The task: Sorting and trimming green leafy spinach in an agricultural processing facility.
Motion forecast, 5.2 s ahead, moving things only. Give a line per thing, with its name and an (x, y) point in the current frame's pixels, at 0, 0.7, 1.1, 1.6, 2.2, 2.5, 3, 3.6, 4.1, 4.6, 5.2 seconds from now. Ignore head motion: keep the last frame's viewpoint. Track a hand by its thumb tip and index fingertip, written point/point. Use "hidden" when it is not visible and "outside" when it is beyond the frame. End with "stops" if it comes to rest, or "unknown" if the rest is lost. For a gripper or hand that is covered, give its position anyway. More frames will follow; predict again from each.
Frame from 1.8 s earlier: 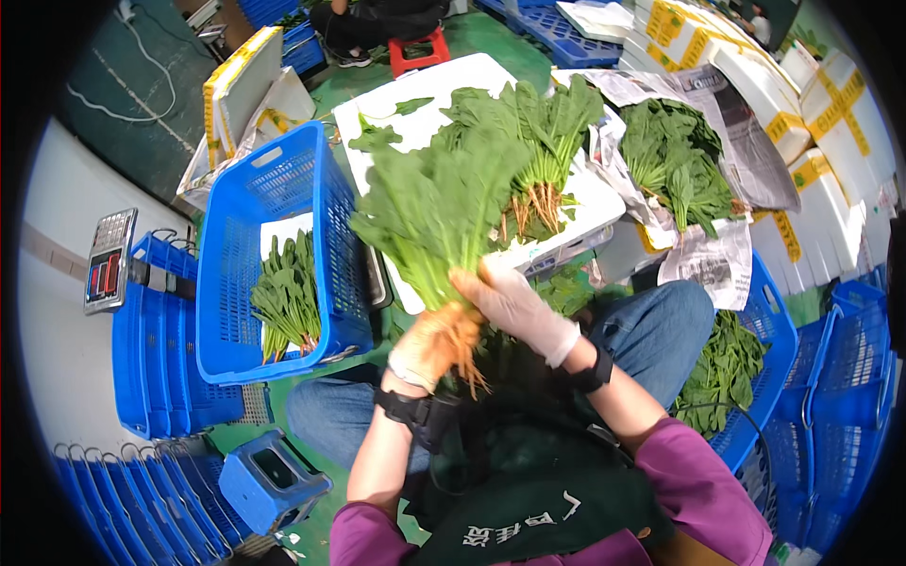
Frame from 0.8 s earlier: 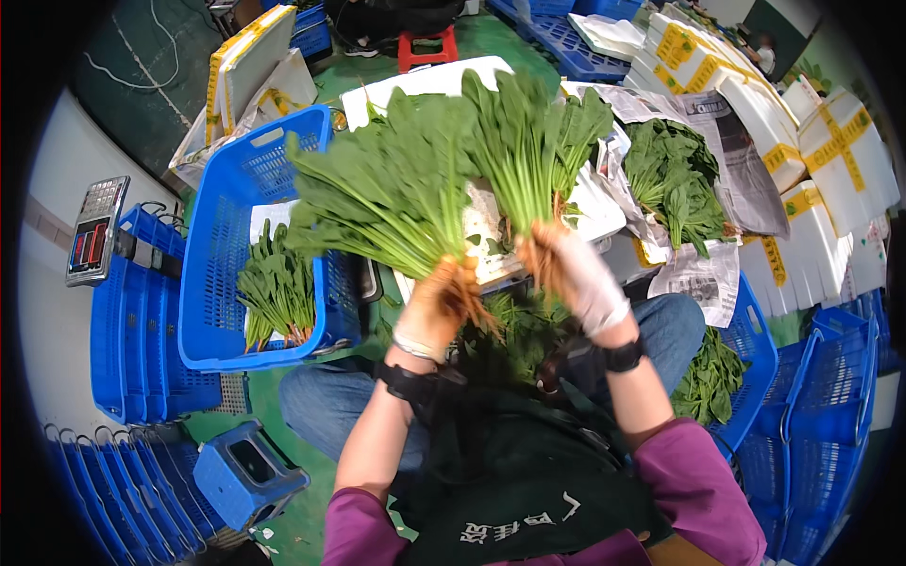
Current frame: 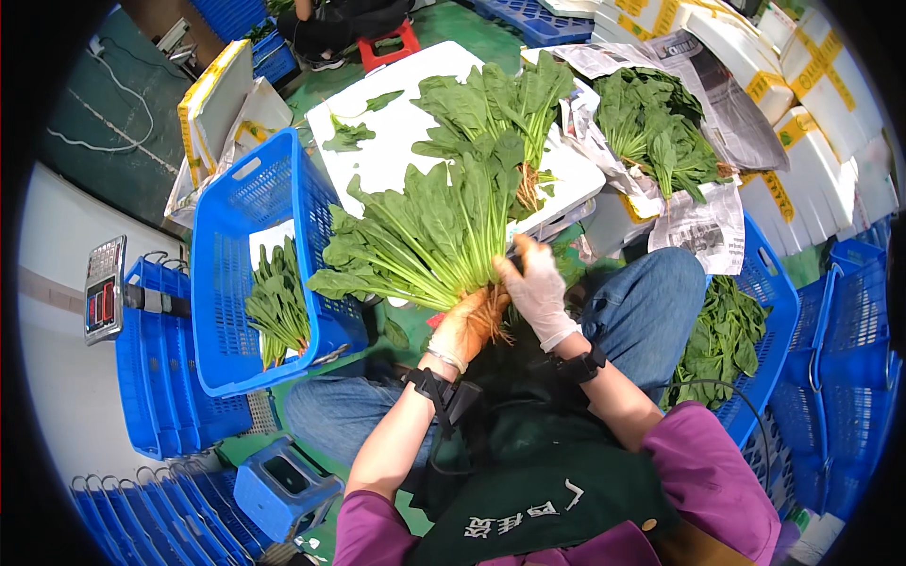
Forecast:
large spinach bunch: (432, 248) (429, 244) (434, 245) (422, 248) (444, 252) (434, 257) (419, 264) (436, 249) (431, 255) (428, 250) (429, 246)
broad spinach leaf: hidden hidden hidden hidden hidden hidden hidden (512, 220) (508, 191) (762, 233) hidden
left hand: (482, 291)/(489, 276) (483, 290)/(495, 288) (470, 286)/(487, 279) (451, 282)/(453, 273) (469, 301)/(476, 290) (470, 300)/(486, 287) (482, 302)/(505, 289) (463, 291)/(494, 278) (479, 300)/(495, 284) (462, 292)/(484, 289) (463, 301)/(472, 298)
right hand: (499, 261)/(516, 243) (507, 300)/(509, 304) (516, 269)/(534, 245) (474, 268)/(470, 263) (485, 283)/(484, 275) (509, 263)/(538, 246) (424, 263)/(427, 232) (509, 271)/(497, 266) (521, 236)/(512, 246) (765, 270)/(765, 266) (502, 285)/(497, 287)

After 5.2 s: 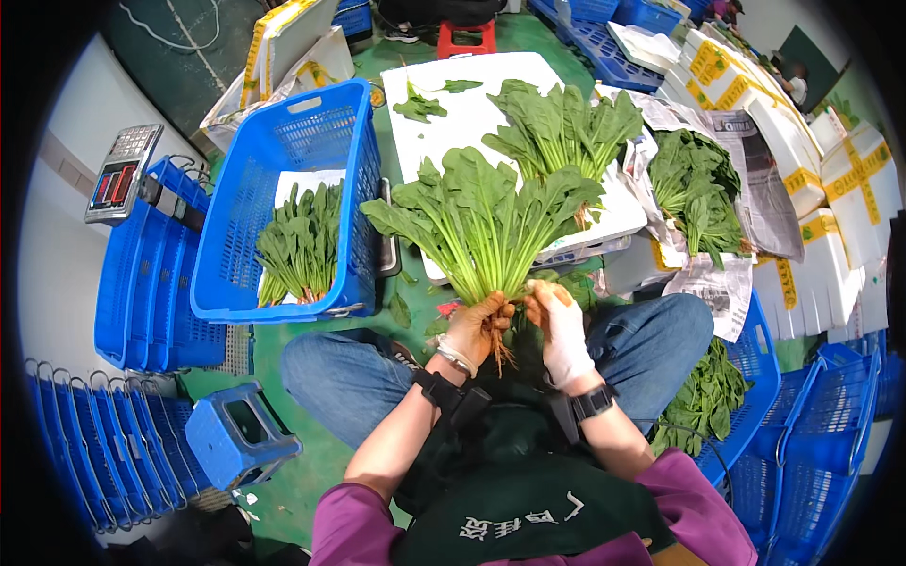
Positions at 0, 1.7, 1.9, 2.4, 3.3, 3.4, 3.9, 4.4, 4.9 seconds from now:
large spinach bunch: (484, 229) (495, 242) (488, 241) (290, 159) (262, 254) (262, 254) (287, 246) (341, 241) (301, 240)
left hand: (497, 291)/(505, 292) (467, 294)/(465, 294) (487, 285)/(491, 287) (302, 224)/(312, 218) (241, 272)/(235, 257) (240, 271)/(236, 257) (269, 273)/(255, 262) (292, 305)/(289, 290) (282, 229)/(264, 240)
right hand: (540, 285)/(533, 287) (520, 281)/(500, 278) (514, 287)/(507, 280) (316, 218)/(308, 214) (295, 248)/(296, 259) (305, 241)/(303, 253) (346, 256)/(377, 223) (348, 281)/(365, 225) (347, 268)/(373, 219)

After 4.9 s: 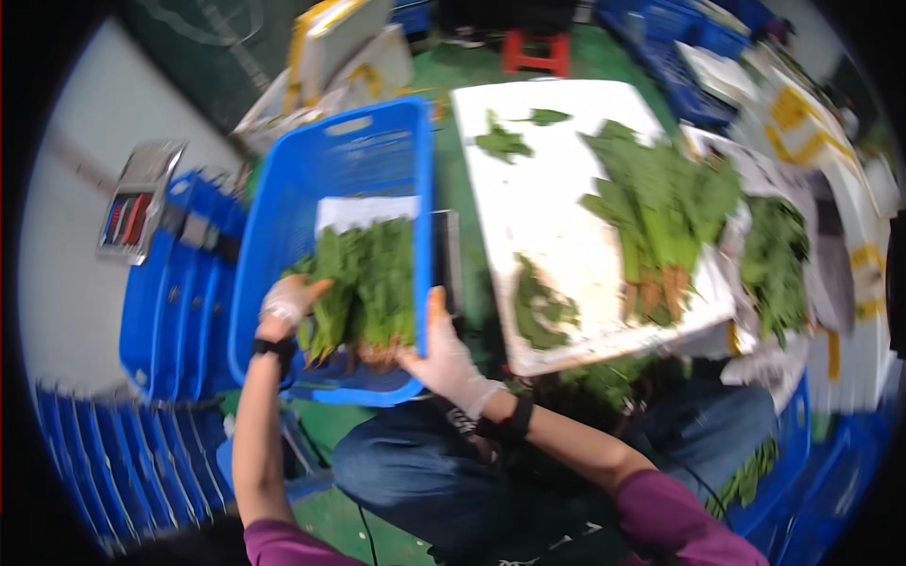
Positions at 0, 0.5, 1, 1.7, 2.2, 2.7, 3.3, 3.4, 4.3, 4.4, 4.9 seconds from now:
medium spinach bunch: hidden (668, 224) (654, 205) (577, 304) (583, 312) (581, 305) (575, 310) (568, 311) (559, 328) stops
left hand: (324, 284)/(302, 291) (616, 289)/(610, 285) (647, 233)/(649, 244) (565, 360)/(566, 356) (573, 356)/(577, 349) (555, 361)/(567, 364) (540, 374)/(553, 371) (535, 375)/(549, 372) (531, 383)/(539, 379) stops
right hand: (407, 352)/(437, 294) (693, 260)/(695, 259) (656, 241)/(651, 241) (595, 360)/(609, 339) (616, 370)/(612, 366) (606, 365)/(591, 365) (598, 367)/(591, 375) (595, 374)/(600, 391) (560, 400)/(561, 376) (560, 397)/(559, 371) (550, 395)/(554, 380)

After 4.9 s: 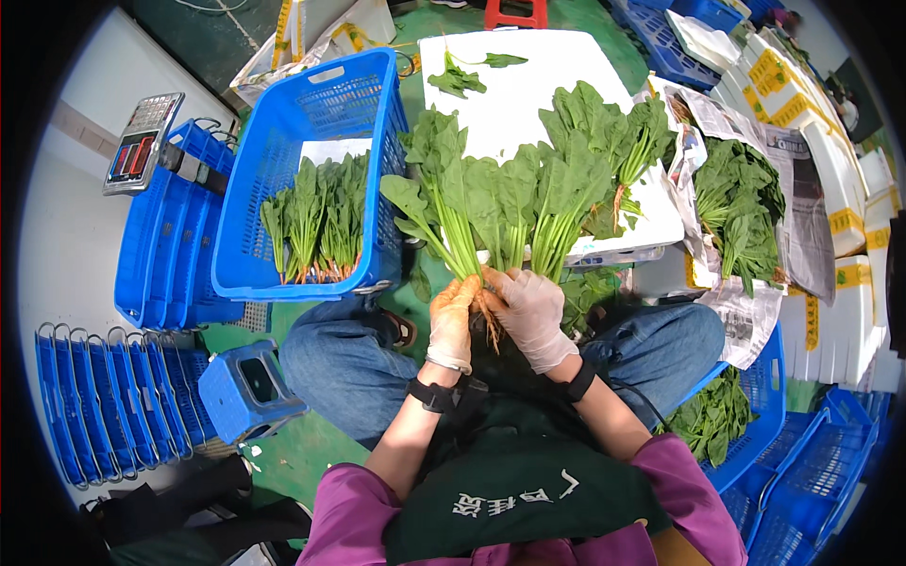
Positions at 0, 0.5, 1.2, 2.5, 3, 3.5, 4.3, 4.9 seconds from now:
medium spinach bunch: (493, 215) (480, 209) (487, 216) (507, 202) (503, 209) (516, 212) (505, 208) (505, 208)
left hand: (472, 278)/(482, 280) (445, 257)/(450, 250) (480, 283)/(480, 276) (504, 263)/(501, 253) (477, 256)/(491, 258) (507, 278)/(522, 284) (524, 280)/(530, 280) (519, 270)/(535, 272)
right hand: (488, 291)/(491, 275) (480, 340)/(489, 335) (647, 270)/(664, 256) (494, 242)/(509, 233) (612, 271)/(614, 271) (547, 286)/(552, 274) (579, 289)/(575, 281) (561, 280)/(544, 277)

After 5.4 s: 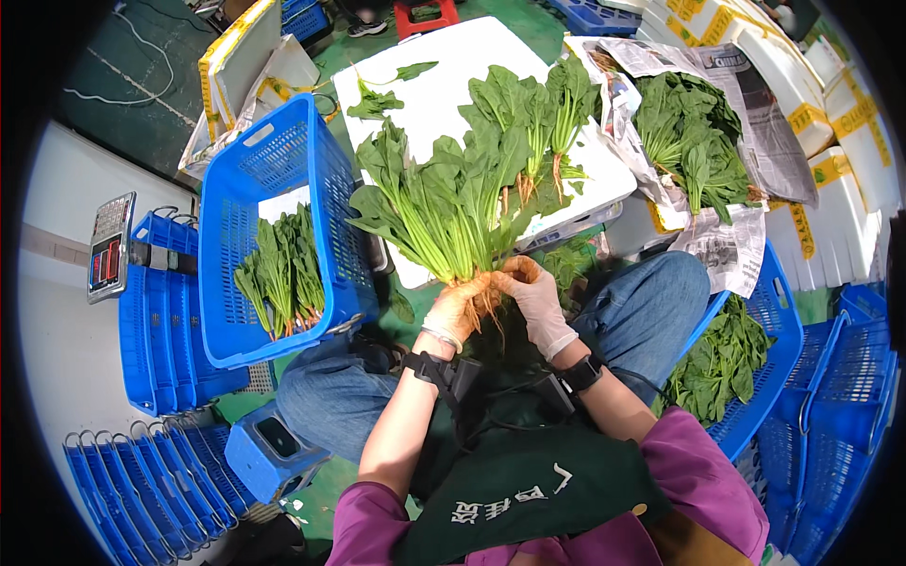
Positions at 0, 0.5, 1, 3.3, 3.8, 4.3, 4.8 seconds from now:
medium spinach bunch: (442, 215) (439, 215) (436, 214) (468, 213) (467, 214) (460, 207) (454, 220)
left hand: (482, 276)/(486, 268) (480, 265)/(488, 261) (478, 267)/(483, 263) (455, 273)/(482, 271) (472, 276)/(493, 275) (440, 274)/(471, 272) (471, 280)/(482, 279)
right hand: (495, 275)/(500, 269) (596, 244)/(582, 235) (497, 286)/(493, 281) (520, 260)/(513, 262) (510, 252)/(520, 253) (561, 249)/(581, 236) (507, 270)/(504, 272)

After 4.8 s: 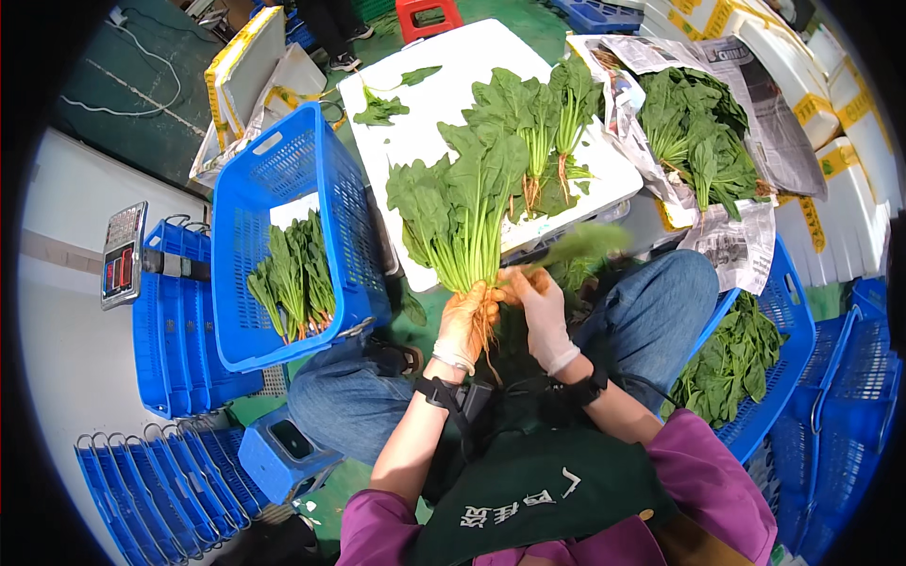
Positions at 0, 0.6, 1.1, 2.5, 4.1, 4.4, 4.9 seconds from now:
medium spinach bunch: (460, 224) (462, 226) (469, 222) (447, 240) (327, 261) (310, 257) (310, 257)
left hand: (479, 283)/(489, 281) (485, 300)/(476, 278) (465, 281)/(476, 280) (455, 282)/(479, 273) (348, 303)/(334, 313) (303, 189)/(295, 196) (513, 169)/(509, 170)
right hand: (514, 272)/(511, 274) (512, 263)/(504, 271) (493, 268)/(498, 259) (461, 307)/(481, 268) (476, 259)/(466, 253) (588, 175)/(582, 167) (553, 165)/(571, 163)

